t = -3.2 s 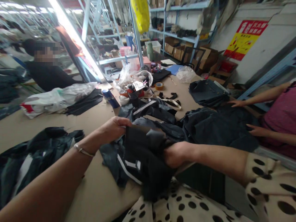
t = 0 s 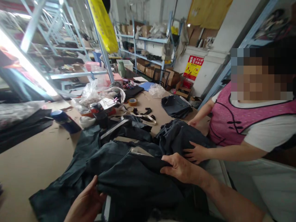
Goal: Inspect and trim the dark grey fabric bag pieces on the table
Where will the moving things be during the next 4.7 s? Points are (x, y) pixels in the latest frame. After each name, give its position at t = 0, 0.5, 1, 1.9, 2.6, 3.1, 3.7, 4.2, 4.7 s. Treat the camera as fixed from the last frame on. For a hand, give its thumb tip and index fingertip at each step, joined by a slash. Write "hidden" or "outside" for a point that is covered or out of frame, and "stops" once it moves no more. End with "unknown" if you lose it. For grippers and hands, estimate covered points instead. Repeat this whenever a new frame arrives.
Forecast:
dark grey fabric bag piece: (141, 185) (173, 187) (177, 145) stops
dark grey fabric bag piece: hidden hidden hidden (132, 158) (127, 163) (131, 179) (132, 181) (137, 181) (145, 178)
right hand: (162, 171)/(165, 170) (182, 177)/(187, 175) (186, 127)/(184, 128) (138, 172)/(140, 171) (134, 169)/(133, 157) (126, 216)/(114, 213) (152, 153)/(154, 149) (141, 221)/(131, 214) (154, 160)/(153, 161)

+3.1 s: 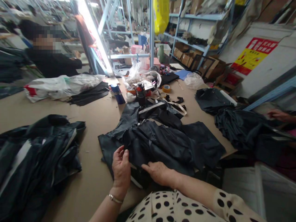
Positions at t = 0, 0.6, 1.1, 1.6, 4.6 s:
dark grey fabric bag piece: (160, 150) (159, 152) (163, 154) (167, 156) (203, 136)
left hand: (128, 150)/(126, 147) (144, 167)/(146, 164) (157, 164)/(160, 160) (168, 157)/(169, 156) (186, 123)/(179, 120)
right hand: (152, 173)/(144, 167) (179, 138)/(180, 135) (163, 183)/(156, 174) (178, 145)/(177, 145) (219, 120)/(212, 123)

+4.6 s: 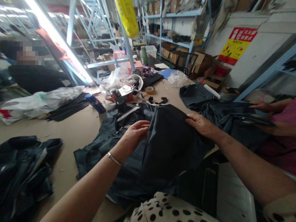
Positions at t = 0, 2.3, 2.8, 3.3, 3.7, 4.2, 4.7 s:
dark grey fabric bag piece: (172, 142) (190, 145) (190, 145) (190, 145) hidden hidden hidden
dark grey fabric bag piece: hidden hidden (131, 164) (126, 151) (179, 142) stops
dark grey fabric bag piece: hidden hidden hidden (142, 178) (142, 178) (143, 168) (138, 168)

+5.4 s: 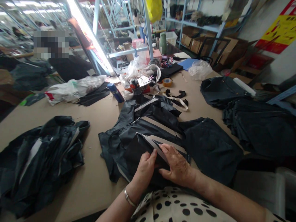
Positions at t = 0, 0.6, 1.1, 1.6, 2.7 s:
dark grey fabric bag piece: (153, 160) (160, 155) (159, 156) (158, 157) (213, 147)
left hand: (159, 151)/(156, 160) (154, 160)/(155, 156) (139, 170)/(142, 165) (131, 140)/(133, 144) (159, 134)/(156, 133)
right hand: (161, 168)/(160, 145) (171, 155)/(167, 153) unknown

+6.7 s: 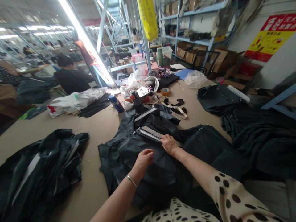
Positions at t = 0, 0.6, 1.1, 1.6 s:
dark grey fabric bag piece: (155, 163) (154, 166) (165, 180) (141, 185)
left hand: (154, 152)/(154, 151) (153, 153)/(151, 150) (164, 219)/(173, 201) (111, 154)/(115, 150)
right hand: (162, 142)/(160, 141) (156, 158)/(160, 153) (161, 142)/(159, 149) (169, 200)/(177, 195)

